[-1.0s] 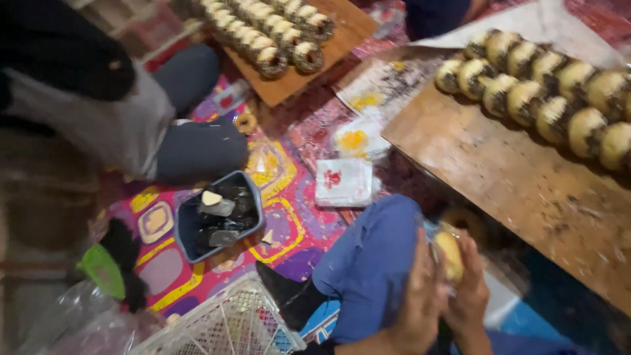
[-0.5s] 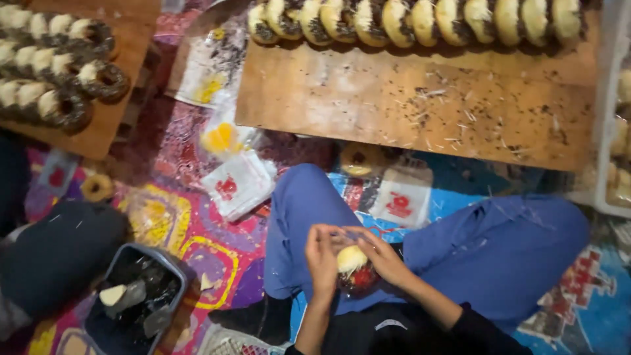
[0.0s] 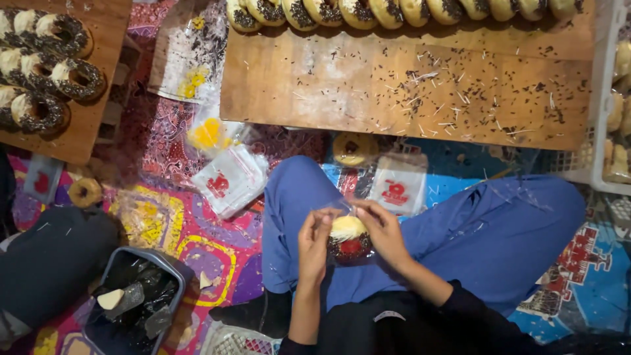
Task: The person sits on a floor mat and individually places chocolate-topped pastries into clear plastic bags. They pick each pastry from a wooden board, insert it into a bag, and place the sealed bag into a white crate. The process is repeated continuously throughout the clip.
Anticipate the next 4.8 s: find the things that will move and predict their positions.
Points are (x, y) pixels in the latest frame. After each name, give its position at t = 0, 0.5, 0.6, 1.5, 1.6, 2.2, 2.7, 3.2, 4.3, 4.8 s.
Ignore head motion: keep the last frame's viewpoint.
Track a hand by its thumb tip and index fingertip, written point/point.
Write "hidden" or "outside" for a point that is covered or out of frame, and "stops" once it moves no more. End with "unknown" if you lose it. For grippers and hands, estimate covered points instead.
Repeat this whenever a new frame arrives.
chocolate-topped donut in a clear bag: (349, 240) (309, 184) (309, 180) (369, 152) (370, 152) (346, 154) stops
chocolate-topped donut: (565, 6) (565, 6) (565, 6) (565, 6) (565, 6) (565, 6) outside (551, 74) (357, 192) (428, 266)
clear plastic bag with red logo: (396, 187) (396, 187) (396, 187) (391, 192) (391, 192) (523, 167) (384, 165) (351, 181) (358, 200) (435, 272)
left hand: (326, 218)/(332, 221) (283, 194)/(285, 194) (287, 202)/(288, 206) (374, 165)/(355, 153) (376, 165)/(356, 150) (503, 228)/(500, 187) (344, 143)/(353, 138) (318, 165)/(330, 157) (327, 208)/(351, 146) (400, 224)/(410, 208)
right hand: (361, 211)/(353, 208) (341, 177)/(340, 180) (337, 187)/(338, 193) (403, 176)/(401, 172) (403, 177)/(400, 173) (477, 199)/(512, 167) outside (518, 103)/(617, 56) (372, 228)/(415, 175) (416, 234)/(415, 218)

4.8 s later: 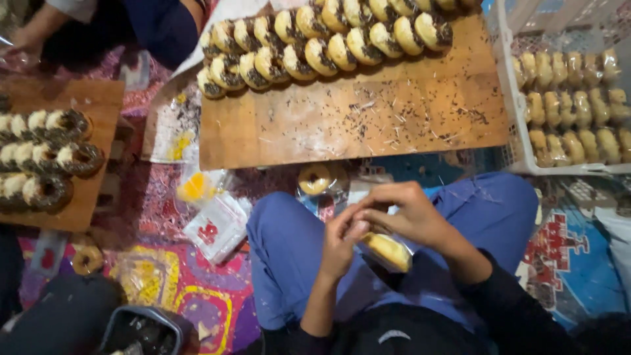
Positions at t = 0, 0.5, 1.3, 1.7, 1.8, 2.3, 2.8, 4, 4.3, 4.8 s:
chocolate-topped donut in a clear bag: (315, 178) (315, 178) (315, 178) (315, 178) (315, 178) (315, 178) (315, 178) hidden hidden (334, 196)
chocolate-topped donut: (386, 251) (382, 257) (330, 239) (308, 231) (297, 217) (328, 253) (323, 260) (315, 185) (320, 179) (324, 179)
clear plastic bag with red logo: (385, 249) (383, 258) (331, 243) (309, 236) (297, 222) (330, 261) (323, 262) (317, 189) (324, 182) (328, 178)
left hand: (354, 217)/(362, 203) (368, 229)/(368, 233) (332, 235)/(335, 225) (285, 232)/(290, 215) (281, 232)/(277, 214) (300, 228)/(311, 226) (289, 237)/(290, 240) (309, 177)/(291, 181) (318, 167)/(315, 180) (330, 175)/(310, 173)
right hand: (363, 219)/(360, 206) (374, 231)/(366, 217) (335, 234)/(332, 219) (443, 183)/(442, 164) (417, 197)/(410, 160) (333, 242)/(331, 229) (328, 221)/(325, 225) (320, 177)/(338, 185) (324, 170)/(337, 185) (330, 169)/(341, 164)

